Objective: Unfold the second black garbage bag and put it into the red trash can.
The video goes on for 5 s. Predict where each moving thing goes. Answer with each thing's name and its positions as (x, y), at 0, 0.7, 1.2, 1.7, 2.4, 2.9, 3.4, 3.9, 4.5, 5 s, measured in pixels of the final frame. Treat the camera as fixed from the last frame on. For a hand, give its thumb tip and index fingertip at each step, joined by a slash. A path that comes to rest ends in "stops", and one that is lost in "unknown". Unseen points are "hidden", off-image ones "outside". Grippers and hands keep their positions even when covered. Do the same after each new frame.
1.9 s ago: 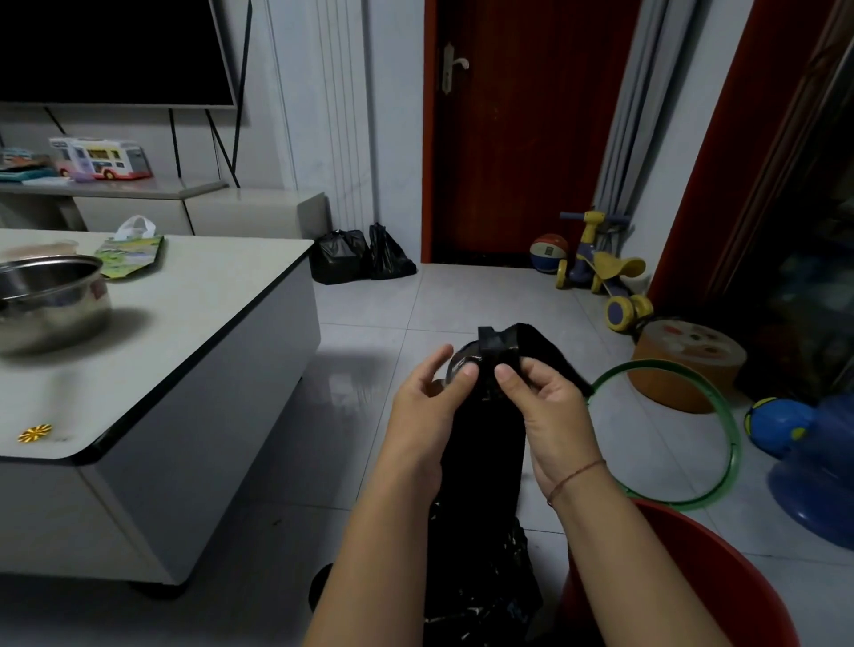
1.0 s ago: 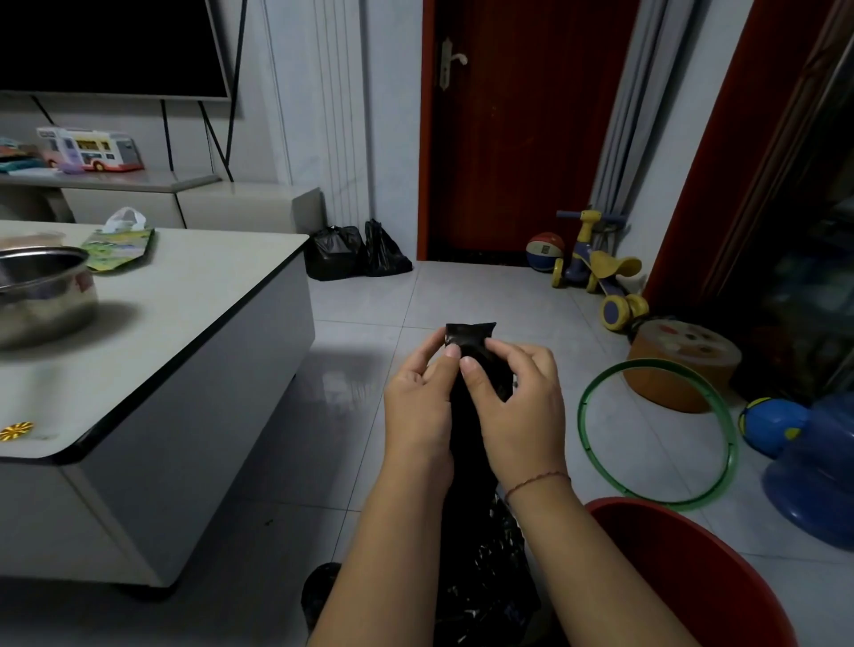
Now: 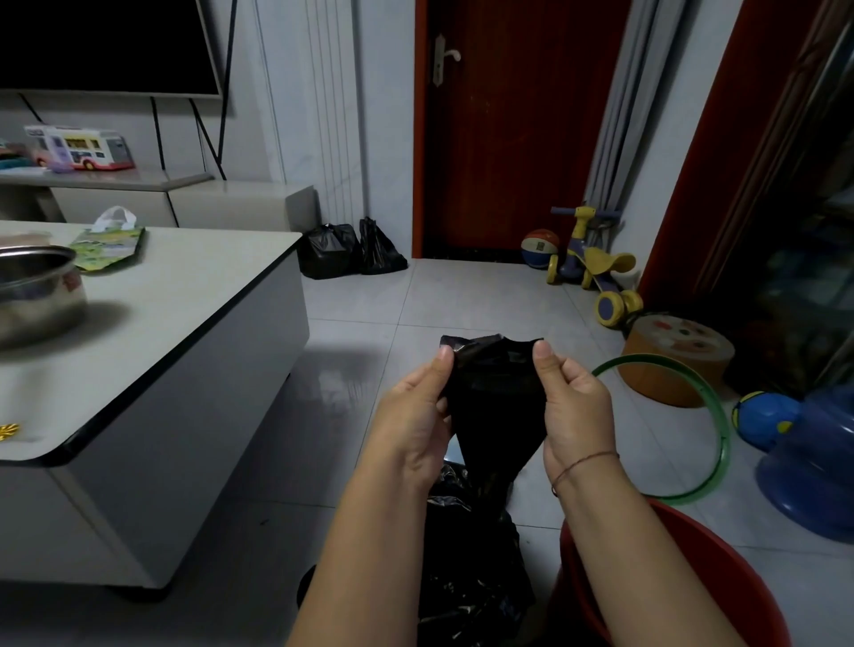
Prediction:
black garbage bag: (494, 407) (472, 397) (482, 400) (478, 408) (485, 404) (485, 408) (485, 408) (488, 407) (485, 374) (485, 397)
left hand: (455, 348)/(476, 356) (464, 343)/(483, 348) (475, 344)/(495, 354) (488, 354)/(502, 357) (490, 356)/(512, 364) (482, 351)/(508, 364) (481, 356)/(506, 369) (488, 362)/(505, 373) (450, 343)/(486, 344) (489, 349)/(490, 378)
right hand: (533, 337)/(516, 357) (475, 355)/(478, 348) (488, 349)/(488, 357) (497, 346)/(492, 356) (496, 342)/(489, 351) (490, 343)/(483, 354) (496, 347)/(479, 360) (491, 368)/(494, 370) (524, 349)/(518, 347) (484, 350)/(487, 353)

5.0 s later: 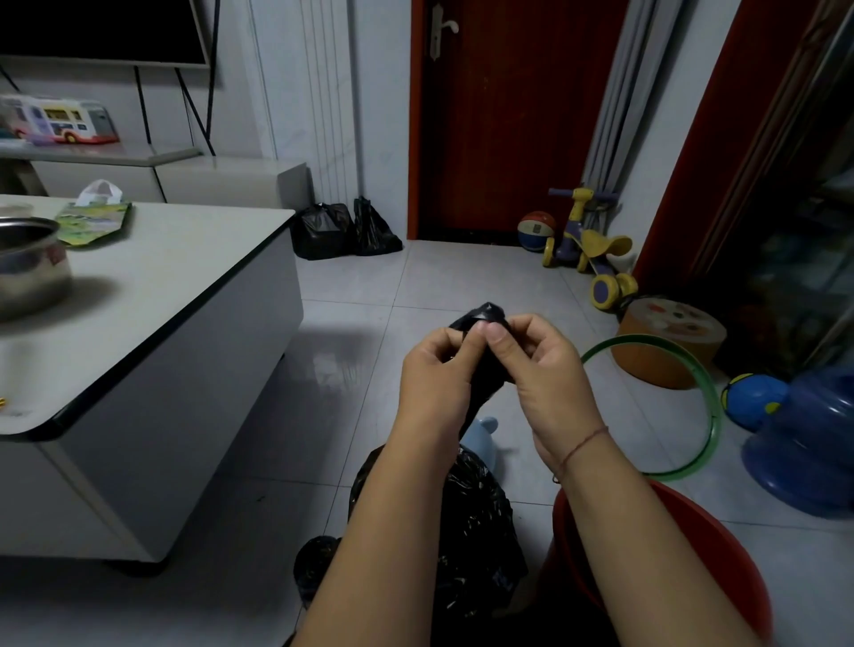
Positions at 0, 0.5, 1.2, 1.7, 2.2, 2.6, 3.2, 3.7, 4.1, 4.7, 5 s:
black garbage bag: (483, 371) (490, 389) (483, 410) (479, 400) (481, 414) (504, 414) (508, 449) (493, 449) (496, 449) (466, 409) (463, 380)
left hand: (488, 324)/(488, 352) (394, 302)/(420, 334) (446, 335)/(443, 336) (392, 317)/(418, 329) (437, 318)/(450, 307) (483, 336)/(500, 331) (498, 333)/(511, 331) (480, 321)/(497, 316) (485, 308)/(500, 316) (404, 298)/(429, 303) (342, 309)/(357, 306)
right hand: (483, 324)/(485, 327) (577, 308)/(557, 316) (538, 323)/(523, 333) (572, 306)/(545, 323) (496, 341)/(502, 316) (495, 315)/(497, 271) (522, 307)/(513, 308) (500, 325)/(495, 304) (507, 325)/(508, 309) (570, 300)/(557, 298) (607, 292)/(607, 291)

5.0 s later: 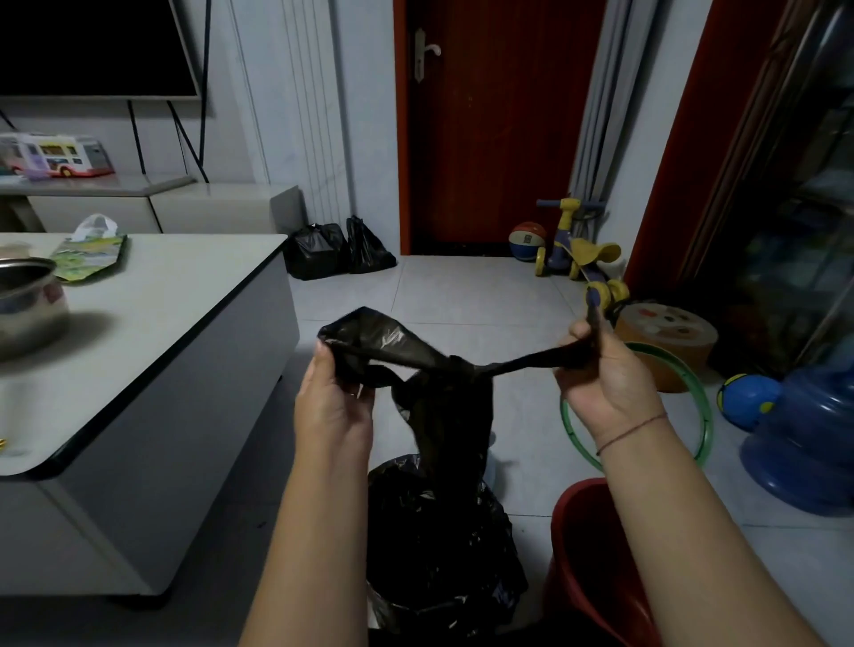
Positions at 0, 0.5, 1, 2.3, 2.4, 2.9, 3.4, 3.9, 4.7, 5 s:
black garbage bag: (451, 400) (474, 416) (513, 422) (505, 450) (505, 454) (494, 419) (503, 400) (519, 434) (505, 444) (530, 439)
left hand: (331, 336)/(346, 332) (294, 327)/(341, 338) (511, 386)/(487, 354) (503, 354)/(512, 386) (499, 356)/(512, 383) (466, 363)/(469, 368) (379, 369)/(384, 373) (506, 421)/(504, 437) (455, 403)/(473, 414) (481, 379)/(505, 420)
right hand: (585, 308)/(585, 308) (633, 283)/(629, 299) (605, 264)/(591, 283) (506, 372)/(492, 374) (500, 382)/(489, 381) (573, 372)/(548, 380) (622, 363)/(604, 368) (560, 372)/(545, 377) (545, 403)/(532, 413) (592, 378)/(571, 399)

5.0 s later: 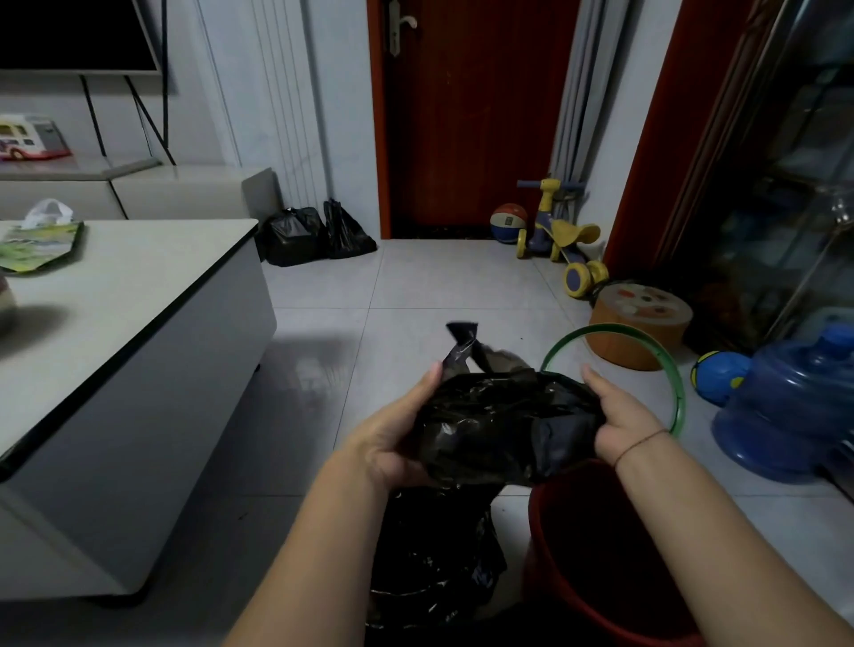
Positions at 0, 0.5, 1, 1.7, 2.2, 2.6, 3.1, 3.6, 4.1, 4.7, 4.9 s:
black garbage bag: (504, 424) (489, 412) (490, 435) (498, 436) (480, 404) (502, 425) (610, 449) (632, 531) (641, 528) (640, 514) (636, 528)
left hand: (453, 365)/(479, 406) (438, 414)/(449, 412) (491, 411)/(491, 418) (501, 399)/(497, 408) (407, 361)/(404, 375) (483, 421)/(466, 420) (495, 348)/(541, 407) (550, 470)/(549, 439) (553, 450)/(545, 462) (597, 503)/(580, 496) (595, 508)/(576, 498)
right hand: (566, 361)/(545, 383) (515, 381)/(499, 390) (503, 397)/(488, 396) (515, 374)/(493, 381) (540, 373)/(537, 370) (506, 426)/(505, 406) (662, 455)/(655, 433) (668, 523)/(709, 499) (710, 598)/(702, 573) (743, 506)/(678, 499) (672, 553)/(660, 525)

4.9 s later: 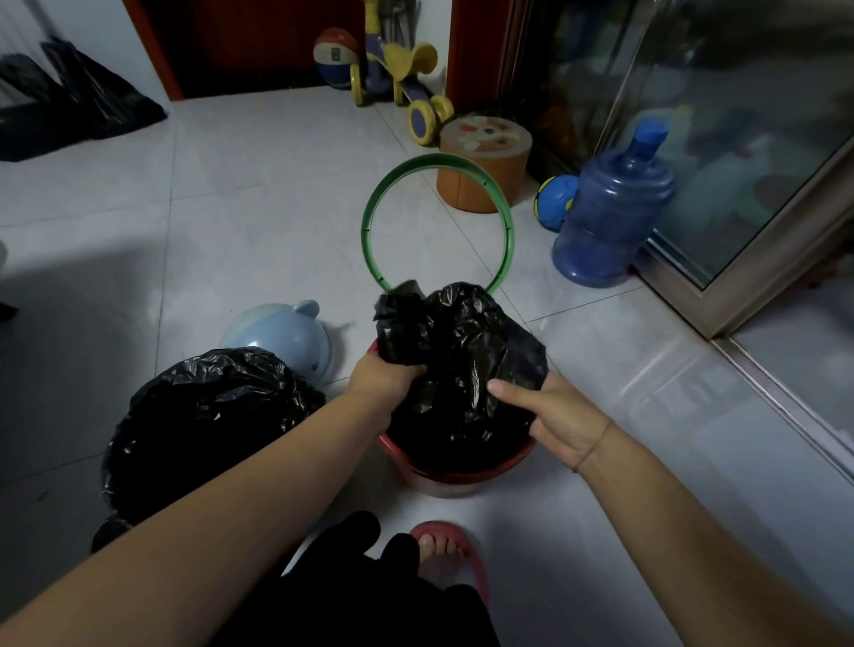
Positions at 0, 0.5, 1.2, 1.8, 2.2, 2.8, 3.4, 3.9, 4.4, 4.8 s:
black garbage bag: (460, 374) (483, 393) (490, 394) (460, 382) (469, 387) (459, 377) (454, 370) (446, 374) (457, 386) (463, 402)
left hand: (423, 366)/(407, 361) (421, 378)/(391, 371) (471, 404)/(453, 320) (352, 357)/(347, 339) (390, 354)/(402, 351) (355, 332)/(388, 341) (403, 345)/(390, 303) (402, 362)/(399, 329) (410, 363)/(402, 377) (413, 433)/(416, 403)
right hand: (485, 390)/(481, 364) (541, 382)/(546, 381) (547, 368)/(535, 348) (546, 334)/(552, 344) (539, 334)/(558, 323) (516, 328)/(503, 298) (503, 335)/(487, 316) (487, 352)/(486, 318) (513, 363)/(506, 357) (521, 444)/(518, 410)

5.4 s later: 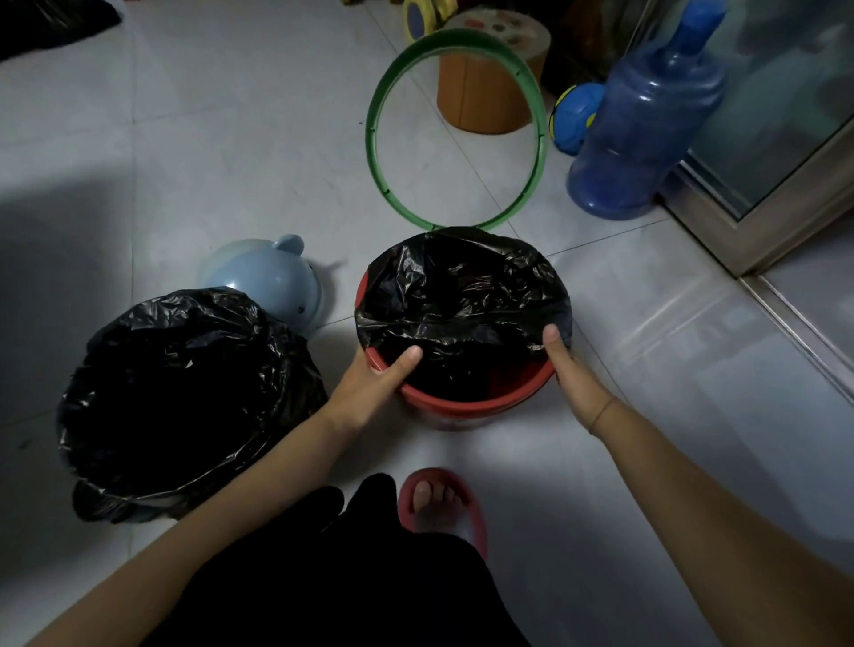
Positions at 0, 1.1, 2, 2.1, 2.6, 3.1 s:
left hand: (421, 349)/(404, 322) (432, 408)/(401, 353) (423, 400)/(399, 402) (416, 398)/(398, 402) (402, 401)/(399, 403) (392, 408)/(384, 413)
right hand: (545, 320)/(530, 312) (515, 395)/(512, 322) (524, 401)/(539, 383) (524, 398)/(537, 386) (533, 411)/(532, 391) (546, 421)/(541, 390)

